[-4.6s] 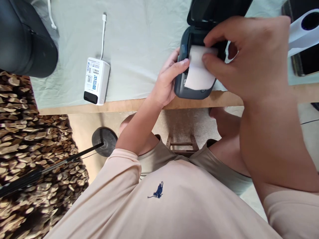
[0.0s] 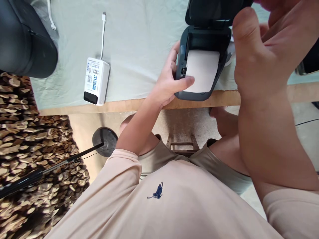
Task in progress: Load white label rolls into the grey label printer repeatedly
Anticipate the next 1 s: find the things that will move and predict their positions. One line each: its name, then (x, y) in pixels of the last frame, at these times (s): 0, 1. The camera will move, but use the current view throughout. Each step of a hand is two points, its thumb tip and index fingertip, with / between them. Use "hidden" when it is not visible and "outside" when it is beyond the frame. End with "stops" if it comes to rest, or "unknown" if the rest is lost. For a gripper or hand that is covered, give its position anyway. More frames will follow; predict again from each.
white label roll, large core: (202, 66) (192, 90)
left hand: (194, 77)/(189, 37) (187, 67)/(199, 47)

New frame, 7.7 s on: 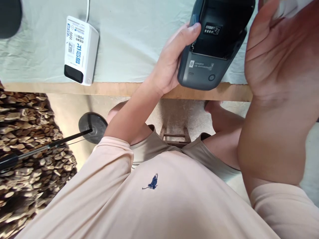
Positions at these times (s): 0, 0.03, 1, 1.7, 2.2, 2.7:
grey label printer: (212, 41) (212, 41) (204, 42) (207, 31) (211, 34) (218, 42)
white label roll, small core: (292, 8) (289, 9) hidden (211, 29) (213, 40) (218, 53)
left hand: (200, 24)/(222, 16) (201, 24)/(223, 15) (200, 27)/(212, 21) (194, 15)/(201, 30) (200, 50)/(209, 10) (196, 60)/outside

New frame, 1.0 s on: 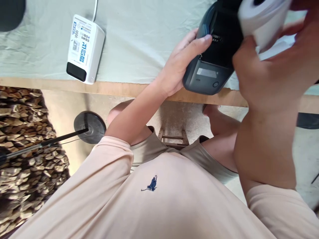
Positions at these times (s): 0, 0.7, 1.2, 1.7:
grey label printer: (212, 50) (215, 39) (218, 43) (224, 50)
white label roll, small core: hidden (218, 39) (220, 48) (223, 60)
left hand: (209, 36)/(221, 31) (205, 25)/(209, 38) (207, 56)/(218, 21) (203, 66)/outside

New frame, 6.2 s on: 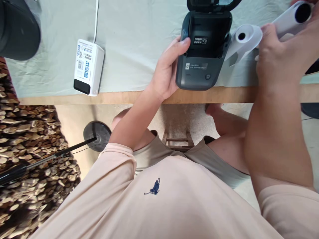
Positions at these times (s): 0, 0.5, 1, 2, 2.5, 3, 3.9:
white label roll, large core: hidden hidden (228, 21) (204, 49) (209, 57) (198, 76) (196, 85)
left hand: (193, 44)/(206, 28) (191, 41)/(210, 29) (195, 49)/(206, 34) (197, 58)/(207, 37) (192, 65)/(203, 18) (194, 56)/(209, 18) (190, 56)/(201, 29)

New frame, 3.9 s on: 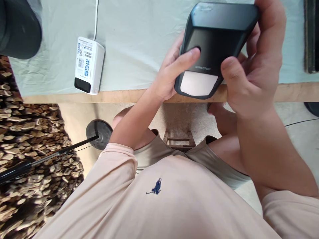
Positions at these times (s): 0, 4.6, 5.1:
left hand: (193, 52)/(205, 23) (176, 49)/(187, 65) (193, 39)/(212, 30)

